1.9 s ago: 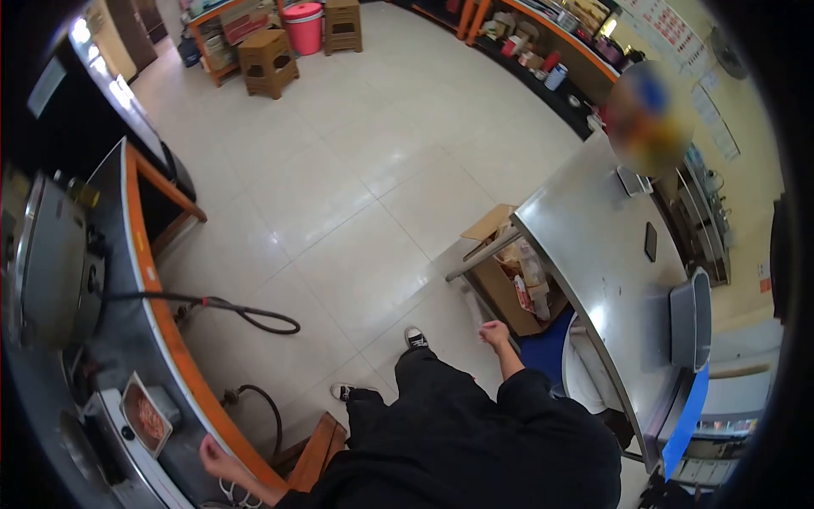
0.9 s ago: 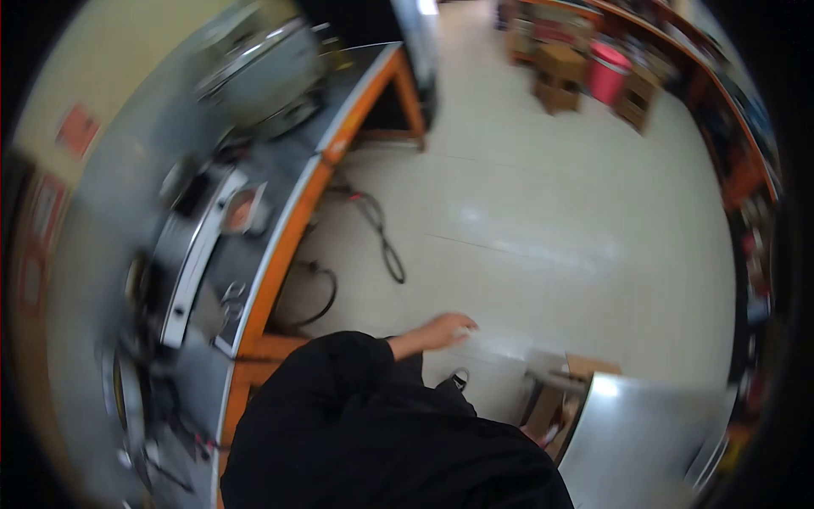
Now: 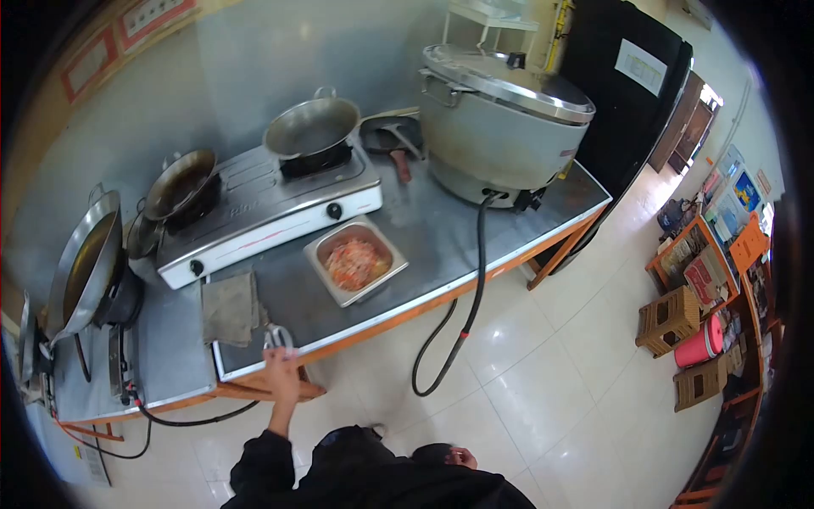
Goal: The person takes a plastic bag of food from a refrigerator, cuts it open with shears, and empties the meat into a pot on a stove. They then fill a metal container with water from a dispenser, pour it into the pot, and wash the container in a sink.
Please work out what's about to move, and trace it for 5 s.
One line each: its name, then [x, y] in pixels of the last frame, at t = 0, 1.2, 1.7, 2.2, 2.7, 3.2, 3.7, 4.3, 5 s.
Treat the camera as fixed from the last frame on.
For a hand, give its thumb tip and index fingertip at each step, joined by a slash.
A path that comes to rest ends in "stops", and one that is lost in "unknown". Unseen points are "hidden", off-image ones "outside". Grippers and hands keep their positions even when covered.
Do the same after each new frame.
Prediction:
metal kitchen shears: [275, 337] [684, 285] [695, 274] [683, 216] [693, 235] [695, 234] [692, 228] [681, 231] [675, 232]
glass refrigerator door: [638, 177] [638, 177] [648, 144] [671, 136] [696, 155] stops
plastic bag with red marinade: hidden hidden [665, 146] [665, 146] [649, 143] [647, 119] [647, 125] [681, 169] [692, 226]
clear plastic bag top with label: hidden hidden hidden hidden [645, 151] [649, 107] [646, 108] [664, 156] [667, 224]
red marinated meat: hidden hidden hidden hidden [647, 137] [649, 122] [649, 128] [679, 177] [690, 238]
left hand: [296, 354]/[287, 352] [679, 239]/[682, 231] [651, 150]/[646, 143] [672, 168]/[671, 167] [642, 145]/[642, 141] [646, 111]/[643, 112] [644, 112]/[642, 114] [671, 157]/[670, 161] [682, 231]/[679, 233]
right hand: [454, 450]/[453, 449] [686, 271]/[686, 274] [696, 264]/[693, 267] [685, 208]/[682, 209] [695, 226]/[690, 224] [699, 226]/[694, 224] [699, 222]/[695, 218] [686, 219]/[683, 219] [689, 228]/[682, 222]

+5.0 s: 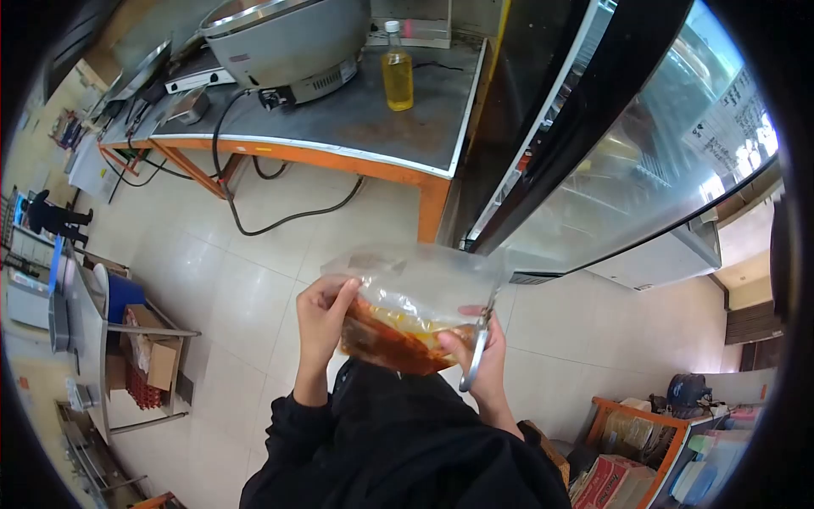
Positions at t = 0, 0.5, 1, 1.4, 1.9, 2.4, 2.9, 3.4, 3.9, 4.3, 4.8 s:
metal kitchen shears: [482, 333] [335, 286] [254, 340] [209, 289] [176, 319] [151, 366] [140, 364] [126, 358] [137, 351] [176, 356] [188, 278]
plastic bag with red marinade: [404, 324] [239, 308] [112, 325] [107, 293] [107, 347] [119, 398] [125, 390] [118, 378] [133, 402] [105, 401] [85, 293]
clear plastic bag top with label: [413, 265] [246, 246] [139, 249] [141, 227] [124, 295] [123, 358] [129, 363] [123, 371] [129, 371] hidden hidden
red marinated meat: [394, 345] [245, 320] [124, 327] [121, 300] [121, 354] [130, 399] [134, 390] [123, 376] [139, 402] [112, 402] [94, 296]
left hand: [353, 284]/[356, 282] [236, 304]/[257, 287] [121, 324]/[120, 318] [119, 295]/[117, 293] [118, 345]/[118, 350] [126, 394]/[126, 397] [130, 387]/[131, 390] [118, 374]/[123, 377] [135, 401]/[140, 403] [110, 407]/[113, 404] [89, 301]/[92, 296]
right hand: [441, 338]/[461, 313] [281, 303]/[294, 284] [229, 358]/[230, 341] [184, 306]/[190, 296] [159, 332]/[164, 331] [138, 377]/[146, 374] [128, 376]/[137, 373] [117, 368]/[123, 365] [128, 360]/[135, 357] [161, 363]/[169, 356] [169, 275]/[179, 274]

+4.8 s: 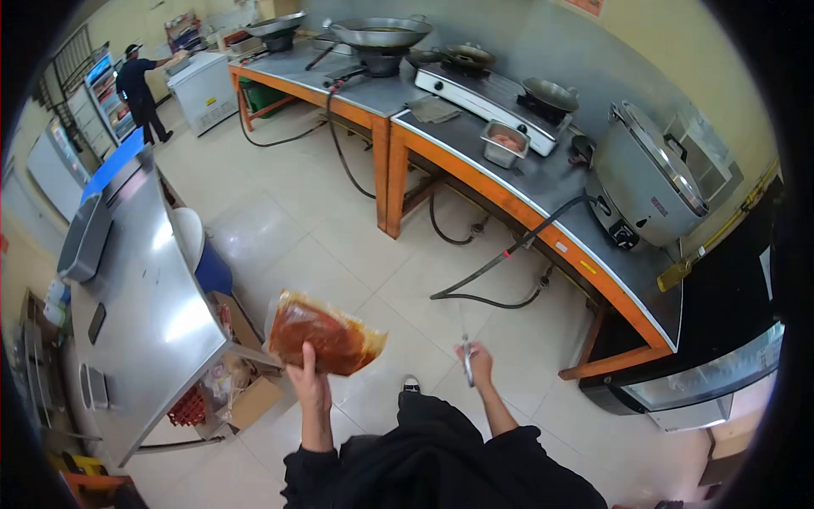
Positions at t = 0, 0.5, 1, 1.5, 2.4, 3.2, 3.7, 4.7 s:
metal kitchen shears: [467, 358] [541, 206] [540, 202] [540, 202] [540, 202] [540, 202] [540, 202] hidden
plastic bag with red marinade: [323, 336] [384, 184] [442, 75] [516, 76] [548, 71] stops
red marinated meat: [318, 338] [373, 194] [439, 72] [514, 62] [539, 51] stops
left hand: [305, 348]/[296, 330] [372, 183]/[359, 176] [434, 75]/[426, 70] [511, 76]/[506, 74] [531, 77]/[540, 71] [546, 60]/[550, 67] stops
right hand: [456, 349]/[465, 351] [532, 189]/[548, 200] [525, 142]/[536, 142] [513, 80]/[513, 82] [549, 74]/[555, 76] [546, 65]/[547, 65] stops

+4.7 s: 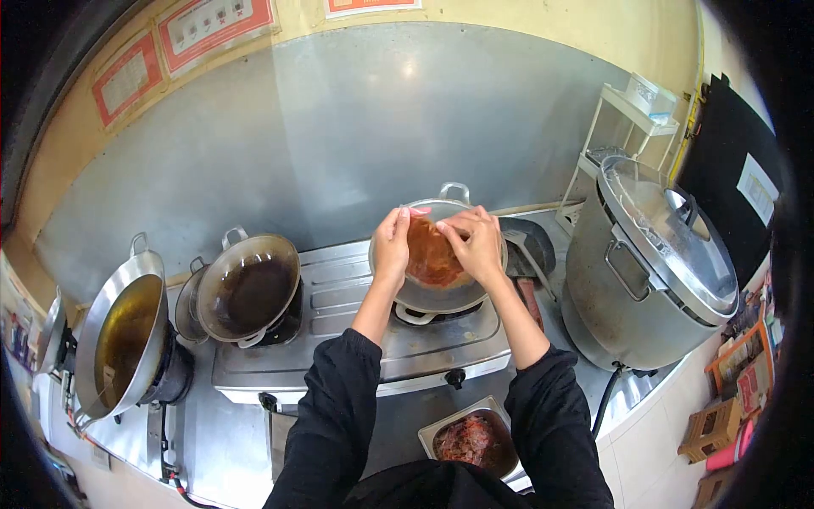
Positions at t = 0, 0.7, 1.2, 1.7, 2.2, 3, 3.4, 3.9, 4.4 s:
plastic bag with red marinade: [432, 249] [429, 245] [433, 242] [438, 241] [437, 231] [433, 248] [434, 253] [439, 253] [442, 255]
red marinated meat: [432, 256] [430, 252] [436, 252] [440, 254] [449, 282] stops
left hand: [405, 209]/[422, 217] [404, 202]/[422, 208] [397, 201]/[411, 211] [403, 198]/[415, 208] [396, 200]/[398, 189] [444, 223]/[442, 220] [443, 223]/[444, 221] [440, 216]/[441, 212] [440, 209]/[441, 209]
right hand: [442, 229]/[444, 228] [432, 224]/[435, 223] [450, 218]/[451, 215] [458, 220]/[461, 218] [466, 205]/[466, 202] [459, 216]/[460, 213] [457, 222]/[458, 218] [465, 213]/[465, 210] [452, 213]/[453, 212]

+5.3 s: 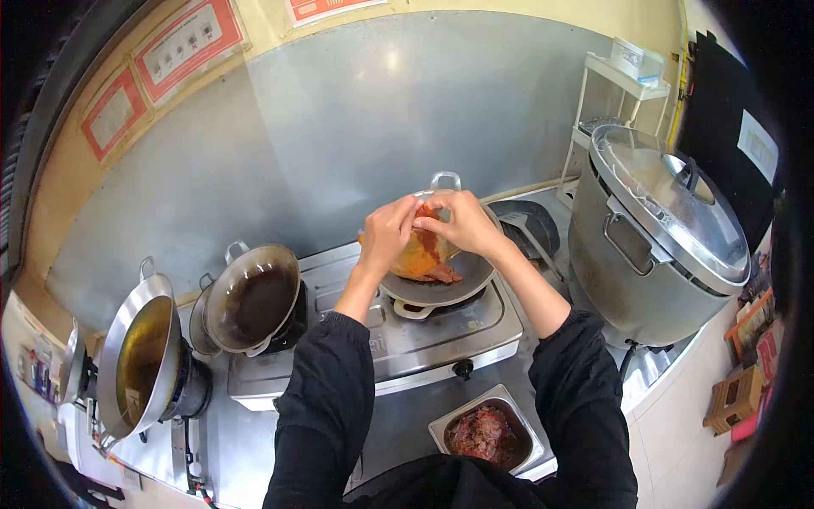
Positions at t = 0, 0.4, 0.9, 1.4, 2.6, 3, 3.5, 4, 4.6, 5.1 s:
plastic bag with red marinade: [420, 248] [422, 250] [413, 223] [405, 259] [414, 261] [429, 264] [452, 230] [437, 249] [429, 258] [424, 255]
left hand: [417, 208]/[415, 203] [409, 200]/[405, 203] [392, 250]/[380, 238] [406, 280]/[412, 277] [415, 278]/[425, 281] [425, 283]/[433, 289] [420, 260]/[413, 238] [405, 219]/[409, 222] [397, 227]/[406, 229] [390, 220]/[397, 223]
right hand: [421, 222]/[425, 211] [433, 196]/[434, 175] [405, 283]/[406, 275] [411, 277]/[415, 277] [416, 272]/[415, 272] [427, 253]/[430, 259] [446, 207]/[445, 233] [419, 231]/[426, 222] [419, 230]/[429, 227] [420, 235]/[436, 236]

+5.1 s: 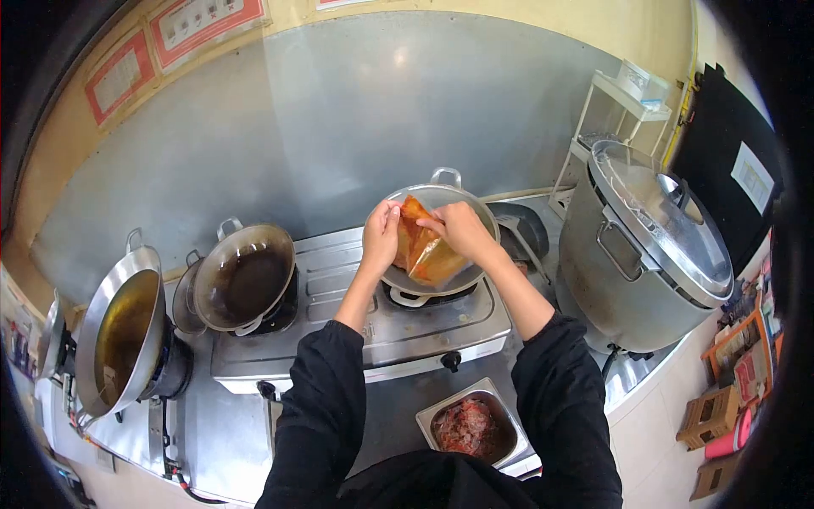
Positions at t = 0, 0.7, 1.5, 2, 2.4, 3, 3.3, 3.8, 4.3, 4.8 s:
plastic bag with red marinade: [426, 244] [432, 249] [442, 247] [443, 247] [433, 232] [441, 235] [436, 231] [427, 233] [424, 228] [427, 234]
left hand: [396, 206]/[402, 211] [420, 204]/[423, 203] [417, 206]/[417, 214] [434, 208]/[432, 202] [411, 203]/[415, 198] [411, 203]/[413, 200] [396, 202]/[401, 200] [412, 211]/[417, 207] [403, 211]/[408, 208] [410, 197]/[425, 198]
right hand: [424, 224]/[438, 227] [430, 223]/[435, 220] [431, 225]/[442, 212] [435, 215]/[440, 211] [425, 217]/[448, 213] [427, 199]/[436, 197] [432, 229]/[446, 217] [421, 225]/[442, 226] [424, 226]/[432, 218] [427, 222]/[432, 219]

